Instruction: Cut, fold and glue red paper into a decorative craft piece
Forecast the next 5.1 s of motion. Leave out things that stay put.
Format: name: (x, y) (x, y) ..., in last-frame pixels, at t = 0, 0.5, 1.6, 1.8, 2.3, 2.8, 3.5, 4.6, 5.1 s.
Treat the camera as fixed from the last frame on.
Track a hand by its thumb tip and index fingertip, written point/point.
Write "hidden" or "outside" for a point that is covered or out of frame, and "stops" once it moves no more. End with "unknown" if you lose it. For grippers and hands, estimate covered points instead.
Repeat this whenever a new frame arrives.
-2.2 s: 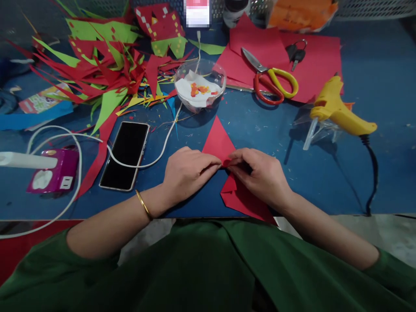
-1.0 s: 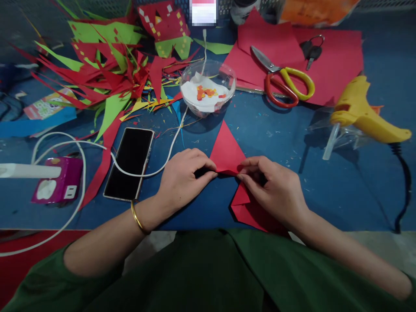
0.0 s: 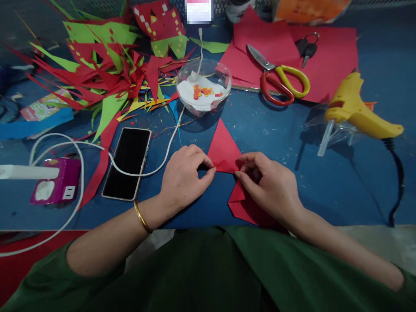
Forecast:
folded red paper cutout: (233, 171) (233, 170) (241, 178) (243, 179) (236, 170) (235, 172) (235, 170) (244, 186) (245, 187)
left hand: (212, 166)/(210, 169) (221, 184)/(226, 171) (241, 210)/(236, 175) (241, 210)/(236, 175) (241, 208)/(233, 174) (227, 200)/(215, 171) (249, 218)/(235, 177) (252, 222)/(239, 181) (249, 217)/(241, 183)
right hand: (239, 171)/(239, 164) (239, 171)/(239, 163) (248, 167)/(246, 157) (258, 172)/(251, 161) (246, 199)/(237, 176) (246, 199)/(236, 177) (245, 200)/(236, 178) (260, 192)/(242, 178) (260, 183)/(244, 167)

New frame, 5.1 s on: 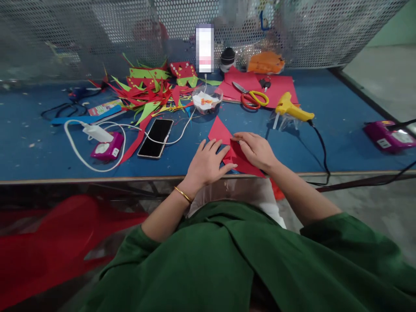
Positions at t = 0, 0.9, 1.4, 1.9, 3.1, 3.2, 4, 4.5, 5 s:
folded red paper cutout: (231, 148) (231, 147) (231, 148) (231, 147) (226, 140) stops
left hand: (234, 166)/(229, 147) (235, 167)/(228, 148) (235, 167)/(228, 148) (236, 167)/(228, 149) (232, 166)/(225, 145) (232, 166)/(226, 145) (233, 164)/(223, 145) (234, 166)/(224, 145) (232, 160)/(218, 141)
right hand: (239, 143)/(230, 138) (238, 141)/(230, 138) (238, 142)/(230, 138) (238, 142)/(230, 139) (233, 151)/(225, 141) (233, 152)/(225, 141) (230, 154)/(223, 135) (229, 153)/(222, 135) (230, 153)/(226, 141)

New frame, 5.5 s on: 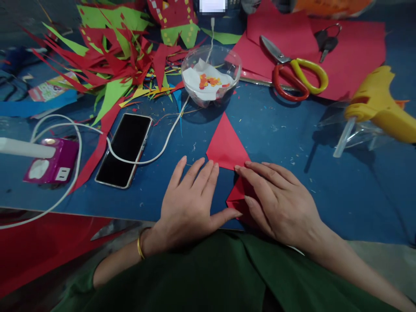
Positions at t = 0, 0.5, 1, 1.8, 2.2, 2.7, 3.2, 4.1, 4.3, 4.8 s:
folded red paper cutout: (235, 166) (236, 169) (236, 168) (235, 162) (234, 163) (234, 163) (238, 170) (241, 175) (240, 174) (247, 181)
left hand: (241, 210)/(220, 168) (240, 208)/(222, 169) (239, 206)/(222, 169) (241, 214)/(230, 170) (240, 212)/(230, 170) (239, 210)/(231, 170) (239, 204)/(218, 165) (246, 221)/(237, 175) (247, 221)/(237, 174) (246, 231)/(239, 177)
right hand: (245, 195)/(239, 171) (243, 193)/(238, 170) (245, 193)/(238, 170) (242, 197)/(236, 170) (243, 199)/(239, 170) (242, 204)/(236, 172) (249, 196)/(241, 174) (253, 197)/(242, 173) (248, 196)/(240, 172) (268, 192)/(254, 169)

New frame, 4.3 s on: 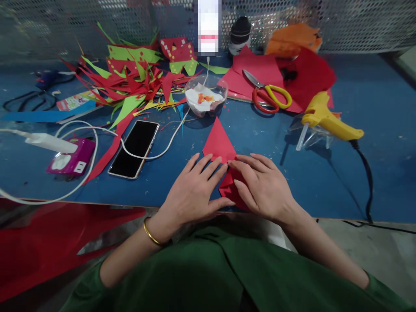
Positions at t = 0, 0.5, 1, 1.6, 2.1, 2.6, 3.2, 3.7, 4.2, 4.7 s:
folded red paper cutout: (229, 165) (234, 169) (235, 172) (234, 174) (235, 174) (232, 176) (235, 137) (233, 132) (226, 148) (232, 147)
yellow hot glue gun: (327, 119) (327, 119) (327, 119) (327, 119) (327, 119) (327, 119) (327, 119) (315, 110) (300, 120) (276, 136)
left hand: (235, 202)/(227, 167) (234, 210)/(229, 169) (233, 207)/(230, 173) (222, 181)/(222, 177) (230, 183)/(223, 179) (226, 188)/(224, 182) (230, 137)/(227, 130) (232, 127)/(237, 122) (233, 121)/(231, 124) (229, 122)/(233, 121)
right hand: (235, 180)/(229, 164) (249, 174)/(238, 160) (247, 169)/(236, 160) (239, 198)/(234, 179) (245, 173)/(243, 161) (225, 159)/(229, 158) (257, 113)/(257, 106) (321, 123)/(320, 118) unknown

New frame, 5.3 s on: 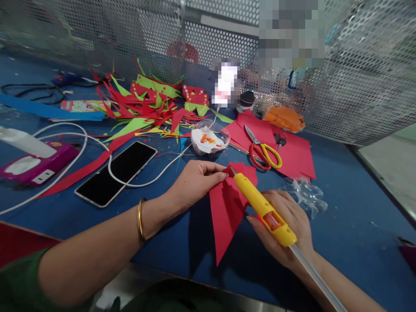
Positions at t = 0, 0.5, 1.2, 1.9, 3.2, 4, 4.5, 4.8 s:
yellow hot glue gun: (265, 210) (263, 209) (263, 208) (264, 208) (267, 208) (270, 212) (278, 198) (325, 179)
right hand: (249, 210)/(256, 211) (249, 209)/(257, 213) (249, 208)/(259, 214) (249, 209)/(261, 216) (252, 207)/(263, 215) (250, 209)/(262, 219) (257, 196)/(269, 207) (286, 176)/(290, 185)

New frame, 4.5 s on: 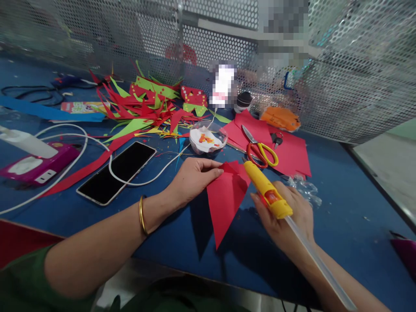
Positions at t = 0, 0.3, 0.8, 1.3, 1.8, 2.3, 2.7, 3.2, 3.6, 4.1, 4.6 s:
folded red paper cutout: (226, 194) (229, 195) (230, 197) (232, 199) (229, 207) (232, 212) (240, 190) (259, 190) (245, 202) (246, 201) (254, 200)
yellow hot glue gun: (267, 190) (316, 174) (320, 193) (332, 214) stops
left hand: (226, 172)/(228, 169) (231, 173)/(230, 170) (233, 179)/(235, 172) (230, 182)/(227, 173) (228, 183)/(233, 177) (240, 186)/(229, 191) (236, 173)/(231, 177) (249, 206)/(240, 208) (253, 211)/(243, 202) (255, 208)/(244, 202) (253, 205)/(240, 205)
right hand: (253, 193)/(265, 203) (280, 174)/(285, 182) (299, 191)/(302, 187) (297, 192)/(304, 177) (254, 184)/(243, 185) (263, 188)/(248, 178) (258, 182)/(264, 179) (246, 186)/(255, 181) (245, 188)/(257, 169) (246, 187)/(259, 169) (247, 184)/(259, 174)

